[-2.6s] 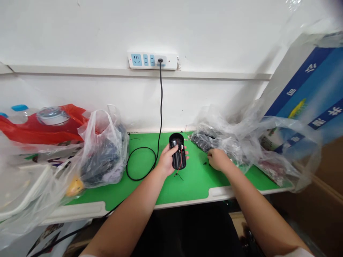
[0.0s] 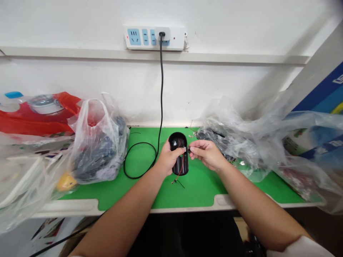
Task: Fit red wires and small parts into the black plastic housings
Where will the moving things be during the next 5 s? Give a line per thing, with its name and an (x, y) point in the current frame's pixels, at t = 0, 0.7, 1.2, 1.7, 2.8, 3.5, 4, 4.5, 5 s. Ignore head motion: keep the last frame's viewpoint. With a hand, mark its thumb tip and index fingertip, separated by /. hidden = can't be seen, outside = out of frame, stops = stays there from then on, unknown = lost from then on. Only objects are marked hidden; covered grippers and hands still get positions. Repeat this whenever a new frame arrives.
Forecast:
black plastic housing with red wire: (179, 153) (181, 155) (181, 156) (180, 156) (179, 154) (179, 156) (182, 156) (188, 148) (187, 148)
left hand: (186, 149)/(180, 141) (188, 151)/(182, 141) (188, 152)/(181, 143) (188, 151)/(181, 143) (187, 149)/(180, 142) (185, 152)/(181, 146) (188, 152)/(185, 145) (196, 161)/(194, 145) (197, 156)/(193, 144)
right hand: (191, 150)/(191, 148) (190, 153)/(192, 151) (190, 153)/(192, 152) (191, 153)/(191, 152) (188, 150)/(187, 152) (186, 158)/(181, 161) (191, 143)/(184, 138) (194, 145)/(192, 134) (193, 146)/(191, 136)

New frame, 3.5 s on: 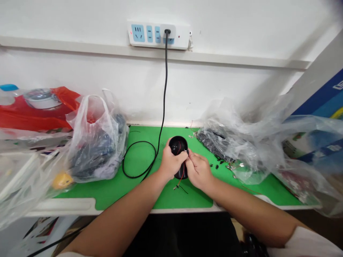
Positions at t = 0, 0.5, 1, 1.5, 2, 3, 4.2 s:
black plastic housing with red wire: (180, 156) (182, 156) (189, 148) (188, 148) (189, 148) (193, 153) (193, 154)
left hand: (185, 152)/(181, 146) (189, 153)/(185, 145) (197, 162)/(195, 145) (198, 157)/(194, 144) (195, 158)/(189, 143) (199, 165)/(196, 149) (201, 164)/(192, 146)
right hand: (187, 158)/(181, 161) (192, 143)/(186, 138) (195, 145)/(194, 135) (194, 147)/(192, 136) (202, 142)/(192, 137) (204, 145)/(191, 132) (203, 150)/(192, 137)

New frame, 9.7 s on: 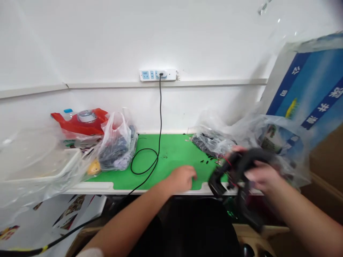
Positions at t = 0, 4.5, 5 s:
bunch of black plastic housings: (240, 182) (167, 139) (156, 137)
bunch of black plastic housings: hidden outside (325, 196)
left hand: (190, 182)/(193, 181) (153, 135)/(152, 134) outside
right hand: (232, 165)/(221, 147) outside unknown

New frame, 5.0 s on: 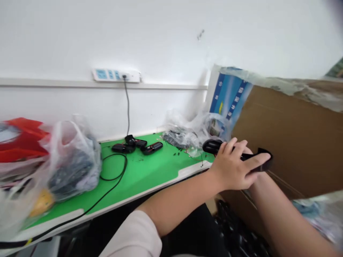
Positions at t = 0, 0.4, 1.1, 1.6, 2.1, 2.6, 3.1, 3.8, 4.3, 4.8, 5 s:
bunch of black plastic housings: (236, 153) (150, 137) (152, 131) stops
black plastic housing with red wire: hidden hidden (163, 148) (165, 139) (144, 135) (143, 136) (157, 147) (150, 142) (148, 141) stops
left hand: (259, 174)/(267, 156) (161, 148)/(161, 144) (158, 158)/(162, 160) (159, 142)/(159, 137) (138, 134)/(140, 133) (150, 138)/(149, 135) (160, 146)/(161, 144) (152, 141)/(152, 139) (151, 140)/(150, 138) stops

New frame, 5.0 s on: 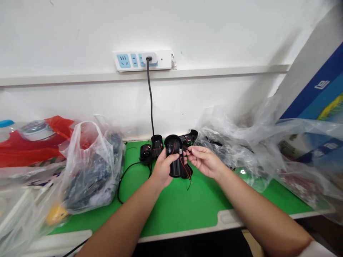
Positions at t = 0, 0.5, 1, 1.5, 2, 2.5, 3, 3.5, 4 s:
black plastic housing with red wire: (175, 156) (176, 161) (174, 162) (175, 161) (176, 163) (178, 163) stops
small black plastic part: (188, 151) (189, 153) (187, 154) (186, 153) (186, 155) (187, 157) stops
left hand: (180, 154)/(178, 148) (181, 155)/(177, 150) (180, 156)/(175, 149) (182, 156)/(172, 144) (183, 158)/(174, 144) (184, 159)/(176, 144) stops
right hand: (192, 152)/(189, 148) (191, 155)/(189, 150) (191, 157)/(188, 152) (189, 156)/(186, 151) (189, 156)/(188, 153) (189, 162)/(188, 156) (189, 160)/(188, 152) stops

